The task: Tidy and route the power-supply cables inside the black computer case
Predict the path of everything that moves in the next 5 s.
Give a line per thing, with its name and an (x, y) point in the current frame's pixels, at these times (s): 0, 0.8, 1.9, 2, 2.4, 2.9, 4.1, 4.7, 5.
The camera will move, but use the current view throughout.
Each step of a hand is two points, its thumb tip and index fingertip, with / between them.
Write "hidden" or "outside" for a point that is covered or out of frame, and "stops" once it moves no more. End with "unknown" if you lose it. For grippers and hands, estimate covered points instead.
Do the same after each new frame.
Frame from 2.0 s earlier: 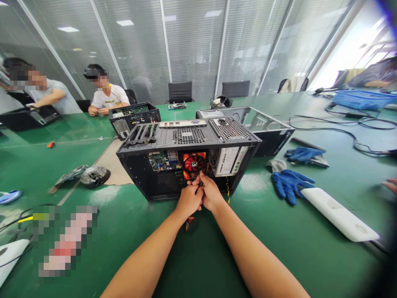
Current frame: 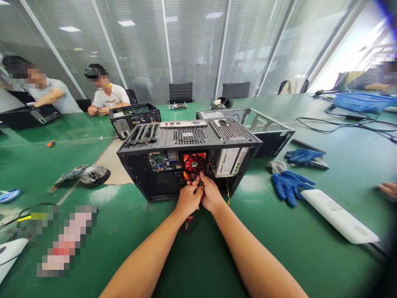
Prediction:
multicolored power-supply cable bundle: (189, 219) (189, 218) (189, 218) (190, 214) (193, 207) (199, 208) stops
left hand: (201, 188)/(202, 197) (202, 188)/(200, 198) (203, 188)/(203, 196) (203, 185)/(206, 194) (201, 186)/(206, 187) stops

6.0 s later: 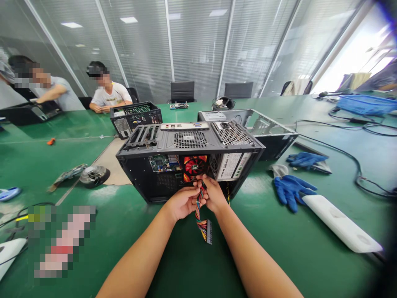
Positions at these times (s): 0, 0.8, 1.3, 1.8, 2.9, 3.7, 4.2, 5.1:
multicolored power-supply cable bundle: (198, 209) (196, 209) (197, 210) (198, 211) (193, 216) stops

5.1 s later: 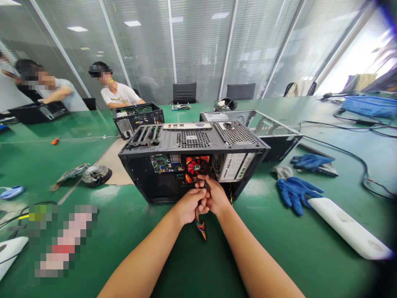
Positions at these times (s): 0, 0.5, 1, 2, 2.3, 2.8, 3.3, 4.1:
left hand: (207, 189)/(207, 196) (206, 191)/(205, 200) (204, 189)/(203, 190) (204, 188)/(202, 190) (203, 188)/(202, 189) (203, 187)/(203, 190) (205, 184)/(204, 193) (205, 186)/(205, 195)

